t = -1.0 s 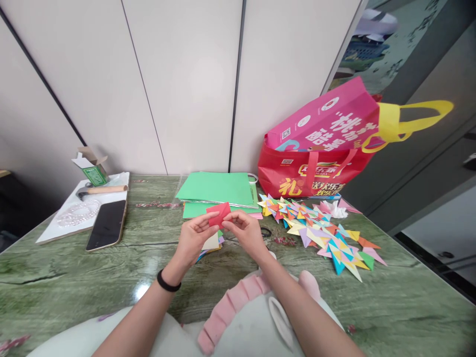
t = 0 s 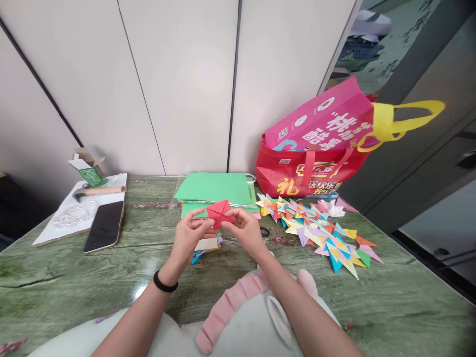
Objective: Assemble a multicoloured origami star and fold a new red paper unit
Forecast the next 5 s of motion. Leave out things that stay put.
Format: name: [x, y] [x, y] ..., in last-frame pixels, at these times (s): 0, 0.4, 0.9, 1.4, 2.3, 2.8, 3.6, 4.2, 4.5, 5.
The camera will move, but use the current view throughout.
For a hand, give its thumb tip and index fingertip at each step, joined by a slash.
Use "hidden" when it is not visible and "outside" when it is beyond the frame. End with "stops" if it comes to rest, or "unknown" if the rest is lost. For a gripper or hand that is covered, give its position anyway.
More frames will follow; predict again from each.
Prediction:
left hand: [217, 221]/[208, 211] [219, 225]/[210, 223] [220, 225]/[212, 223] [221, 226]/[214, 222] [222, 227]/[214, 222] [222, 225]/[216, 219] [220, 224]/[220, 217] stops

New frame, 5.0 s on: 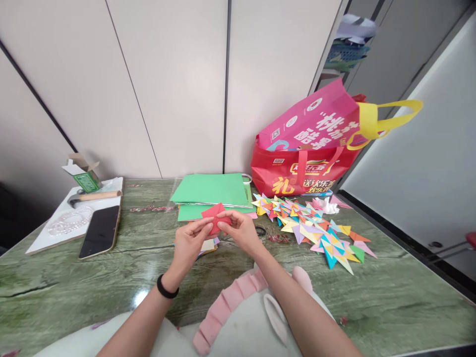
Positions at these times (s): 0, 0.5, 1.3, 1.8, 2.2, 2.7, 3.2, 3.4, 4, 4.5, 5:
red folded origami paper: [213, 216] [214, 215] [214, 214] [214, 215] [212, 215] [212, 216] [212, 222] [213, 227] [211, 227] [212, 226] [214, 230]
left hand: [215, 226]/[215, 219] [216, 227]/[216, 223] [218, 229]/[216, 221] [219, 232]/[217, 224] [218, 230]/[215, 224] [216, 230]/[213, 223] [212, 225]/[209, 223] [212, 226]/[208, 220] [211, 224]/[203, 226] [212, 225]/[204, 227] [214, 228]/[207, 230]
right hand: [218, 224]/[218, 219] [218, 223]/[219, 218] [220, 222]/[221, 219] [219, 223]/[223, 219] [218, 227]/[220, 220] [224, 226]/[221, 219] [217, 230]/[218, 219] [216, 232]/[211, 216] stops

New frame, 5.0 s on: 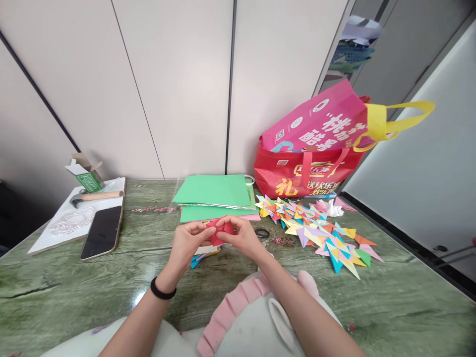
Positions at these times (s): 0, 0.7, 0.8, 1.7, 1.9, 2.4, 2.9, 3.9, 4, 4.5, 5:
red folded origami paper: [218, 231] [218, 234] [219, 232] [216, 223] [216, 223] [217, 221] [221, 221] [214, 216] [213, 216] [211, 226] [212, 229]
left hand: [218, 230]/[211, 232] [216, 225]/[212, 234] [217, 226]/[213, 234] [220, 230]/[211, 237] [221, 230]/[212, 236] [220, 228]/[212, 235] [220, 226]/[220, 236] [218, 227]/[208, 221] [218, 227]/[210, 222] [212, 223]/[212, 224] [216, 226]/[214, 226]
right hand: [217, 235]/[217, 227] [217, 236]/[217, 229] [218, 235]/[218, 228] [220, 232]/[220, 213] [220, 231]/[220, 215] [221, 229]/[221, 213] [221, 228]/[225, 204] [223, 226]/[228, 215] [223, 225]/[226, 221] [221, 231]/[220, 227] [221, 227]/[221, 219]

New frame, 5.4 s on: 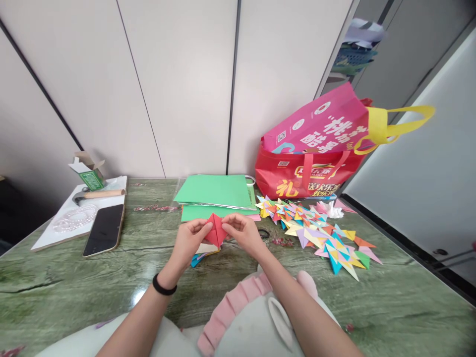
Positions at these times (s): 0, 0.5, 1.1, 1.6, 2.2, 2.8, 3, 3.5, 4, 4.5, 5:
red folded origami paper: [214, 230] [214, 226] [218, 226] [218, 223] [216, 222] [220, 220] [219, 216] [218, 213] [218, 218] [217, 212] [215, 211]
left hand: [215, 224]/[215, 224] [214, 223]/[211, 223] [216, 227]/[217, 222] [215, 225]/[217, 217] [211, 223]/[208, 215] [218, 228]/[217, 222] [218, 227]/[216, 221] [216, 226]/[214, 217] [216, 228]/[216, 220] [217, 228]/[217, 218] [214, 225]/[211, 214]
right hand: [222, 226]/[223, 223] [215, 240]/[220, 219] [229, 218]/[232, 218] [224, 220]/[222, 228] [223, 230]/[225, 218] [232, 223]/[228, 221] [232, 224]/[226, 218] [227, 224]/[225, 222] [229, 229]/[227, 228] [217, 233]/[219, 226] [219, 232]/[221, 224]

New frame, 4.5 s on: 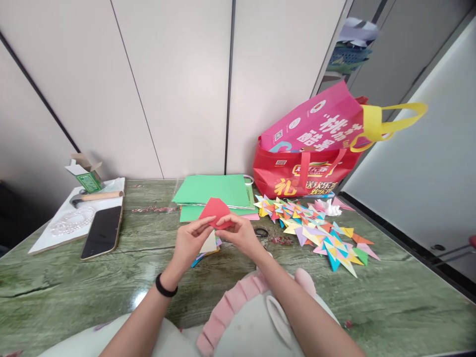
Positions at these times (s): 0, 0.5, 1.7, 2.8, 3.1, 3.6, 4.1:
right hand: [215, 233]/[217, 226] [217, 232]/[219, 224] [222, 222]/[225, 223] [219, 224]/[224, 227] [220, 223]/[225, 226] [220, 222]/[225, 225] [222, 222]/[229, 220]

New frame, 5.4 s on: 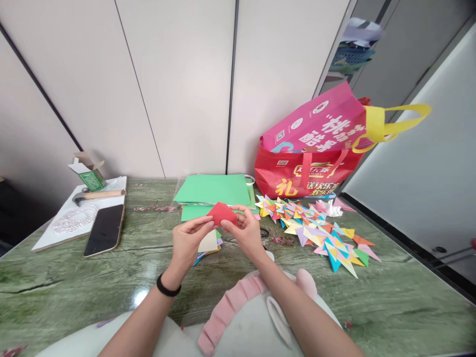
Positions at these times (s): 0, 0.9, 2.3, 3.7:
red folded origami paper: [222, 213] [224, 217] [222, 219] [198, 210]
left hand: [214, 224]/[212, 218] [215, 225]/[211, 220] [216, 226]/[213, 219] [193, 215]/[187, 211]
right hand: [223, 221]/[231, 210] [218, 229]/[230, 205] [220, 227]/[221, 224] [221, 227]/[223, 224]

